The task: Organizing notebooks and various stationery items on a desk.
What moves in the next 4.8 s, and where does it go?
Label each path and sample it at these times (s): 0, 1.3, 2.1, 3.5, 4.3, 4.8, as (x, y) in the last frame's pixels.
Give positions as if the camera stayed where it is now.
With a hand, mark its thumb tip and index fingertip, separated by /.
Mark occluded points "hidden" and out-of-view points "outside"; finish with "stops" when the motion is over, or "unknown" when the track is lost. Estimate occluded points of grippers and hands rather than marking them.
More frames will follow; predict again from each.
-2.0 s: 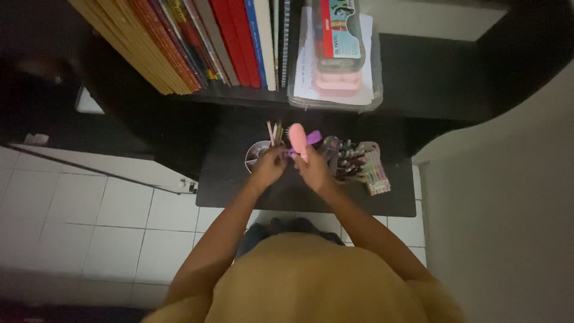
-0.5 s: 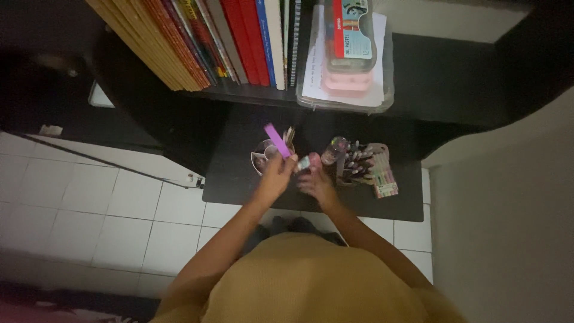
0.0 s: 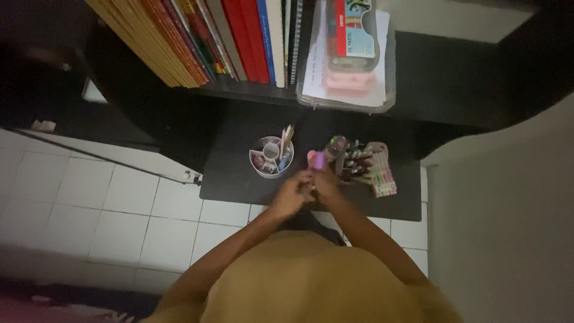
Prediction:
purple strap keychain: (317, 163) (296, 170) stops
yellow ruler: (289, 136) hidden (294, 147) (297, 141) (296, 141) (255, 132)
left hand: (312, 194)/(313, 177) (292, 148)/(288, 143) (282, 147)/(284, 143) (278, 168)/(280, 160) (273, 139)/(271, 135) (263, 161)/(259, 162)
right hand: (311, 166)/(311, 160) (294, 143)/(300, 137) (302, 149)/(308, 150) (297, 150)/(298, 155) (299, 156)/(296, 153) (306, 154)/(302, 148)

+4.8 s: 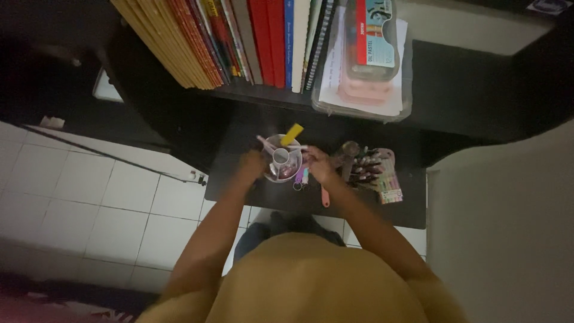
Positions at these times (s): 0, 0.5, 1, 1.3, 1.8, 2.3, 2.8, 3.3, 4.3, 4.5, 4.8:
purple strap keychain: (301, 177) (301, 177) (306, 164) (296, 174) (293, 170) (299, 171) (300, 172) stops
pink pencil: (266, 144) (266, 144) (266, 144) (266, 144) (266, 144) (266, 144) (252, 161) (276, 160) hidden hidden hidden
white pen: (297, 147) (297, 147) (297, 147) (297, 147) (297, 147) (297, 147) (297, 147) (297, 147) (264, 141) (261, 144) (267, 148)
left hand: (266, 163)/(262, 164) (275, 176)/(275, 177) (276, 179)/(275, 173) (278, 181)/(281, 169) (275, 173)/(275, 171) (265, 175)/(263, 170) (256, 160)/(253, 160) (280, 157)/(276, 146) (266, 176)/(270, 163) (265, 176)/(267, 159) (261, 172)/(264, 161)
right hand: (310, 157)/(305, 151) (308, 176)/(303, 164) (304, 174)/(302, 165) (299, 169)/(297, 160) (293, 168)/(293, 164) (306, 162)/(303, 157) (306, 165)/(302, 160) (287, 153)/(283, 145) (277, 127)/(277, 124) (279, 125)/(281, 123) (287, 130)/(288, 127)

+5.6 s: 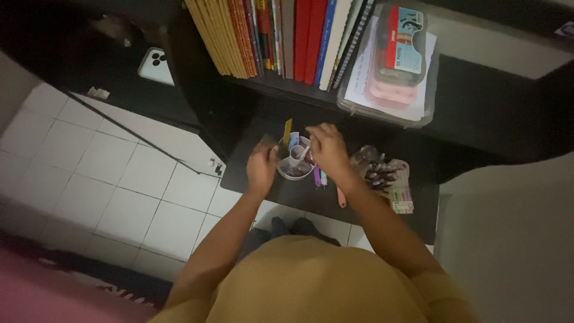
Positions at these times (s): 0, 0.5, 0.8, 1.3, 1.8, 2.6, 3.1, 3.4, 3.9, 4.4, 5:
purple strap keychain: (319, 177) (319, 177) (319, 177) (319, 177) (319, 177) (319, 177) (319, 177) (319, 177) (319, 177) (326, 166) (302, 158)
yellow ruler: (287, 132) (287, 132) (287, 132) (287, 132) (307, 127) (301, 145) (307, 145) stops
clear ruler: (270, 144) (308, 137) (308, 139) (315, 133) stops
left hand: (275, 149)/(271, 148) (292, 135)/(295, 123) (282, 140)/(287, 135) (293, 136)/(293, 124) (301, 134)/(302, 122) (300, 142)/(301, 137) (279, 144)/(279, 138) (282, 147)/(277, 144) (295, 166)/(294, 166) (293, 171)/(292, 170) (282, 165)/(285, 162)
right hand: (313, 139)/(309, 129) (312, 124)/(310, 121) (317, 123)/(313, 124) (318, 139)/(328, 123) (332, 144)/(331, 134) (322, 148)/(319, 137) (326, 162)/(323, 150) (336, 173)/(333, 165) (326, 182)/(331, 175) (327, 175)/(332, 164) (312, 166)/(310, 156)

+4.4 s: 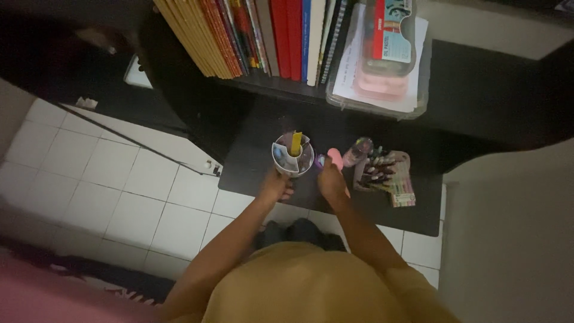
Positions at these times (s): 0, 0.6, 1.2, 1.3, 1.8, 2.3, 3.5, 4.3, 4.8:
pink hairbrush: (337, 164) (337, 164) (337, 164) (337, 164) (337, 164) (335, 163) (310, 156) (293, 157) (295, 154)
purple strap keychain: (320, 161) (288, 158) (271, 159) (271, 159) (278, 160) stops
left hand: (288, 169)/(286, 169) (276, 164)/(279, 161) (273, 169)/(275, 162) (272, 173)/(275, 162) (281, 166)/(277, 153) (284, 162)/(279, 149) (285, 164)/(284, 158) (284, 169)/(285, 150) (286, 172)/(290, 162)
right hand: (323, 170)/(327, 159) (304, 164)/(302, 154) (281, 170)/(284, 163) (278, 167)/(283, 159) (296, 157)/(288, 153) (336, 172)/(339, 166) (302, 160)/(304, 153) (285, 157)/(295, 148) (293, 152)/(298, 145)

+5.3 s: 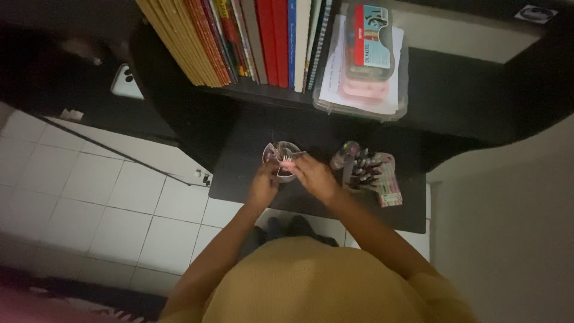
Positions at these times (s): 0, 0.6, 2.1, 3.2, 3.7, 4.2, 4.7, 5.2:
pink hairbrush: (288, 165) (298, 153) (295, 155) (305, 144) (288, 155) (296, 153) stops
left hand: (274, 177)/(278, 164) (275, 178)/(274, 166) (276, 169)/(268, 157) (274, 170)/(271, 165) (266, 167)/(264, 163) (277, 169)/(271, 172) (279, 173)/(270, 171) (275, 177)/(271, 181)
right hand: (290, 169)/(291, 163) (305, 153)/(310, 149) (293, 154)/(302, 142) (323, 143)/(326, 126) (299, 160)/(304, 144) (304, 175)/(320, 161) (297, 168)/(305, 153) (299, 166)/(300, 159)

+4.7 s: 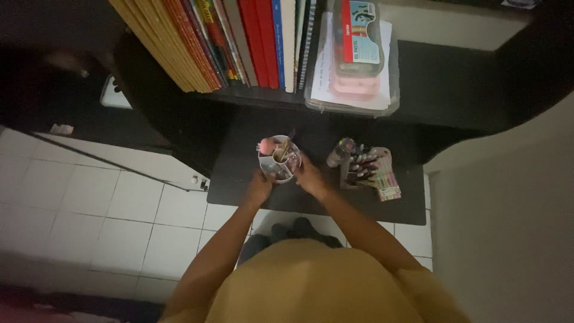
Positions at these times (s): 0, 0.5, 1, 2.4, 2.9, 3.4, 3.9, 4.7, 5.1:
round white desk organizer: (279, 159) (279, 160) (286, 171) (512, 87) (491, 71) (495, 59) (491, 57) (490, 57) (494, 62)
left hand: (274, 173)/(265, 172) (271, 178)/(268, 181) (274, 182)/(272, 176) (480, 96)/(462, 88) (458, 85)/(442, 79) (471, 103)/(457, 71) (473, 110)/(465, 72) (470, 108)/(457, 70) (473, 108)/(459, 70)
right hand: (291, 166)/(299, 151) (293, 165)/(295, 158) (304, 172)/(302, 172) (521, 125)/(549, 97) (495, 115)/(519, 85) (488, 107)/(531, 66) (475, 108)/(513, 74) (473, 114)/(507, 79) (483, 107)/(513, 76)

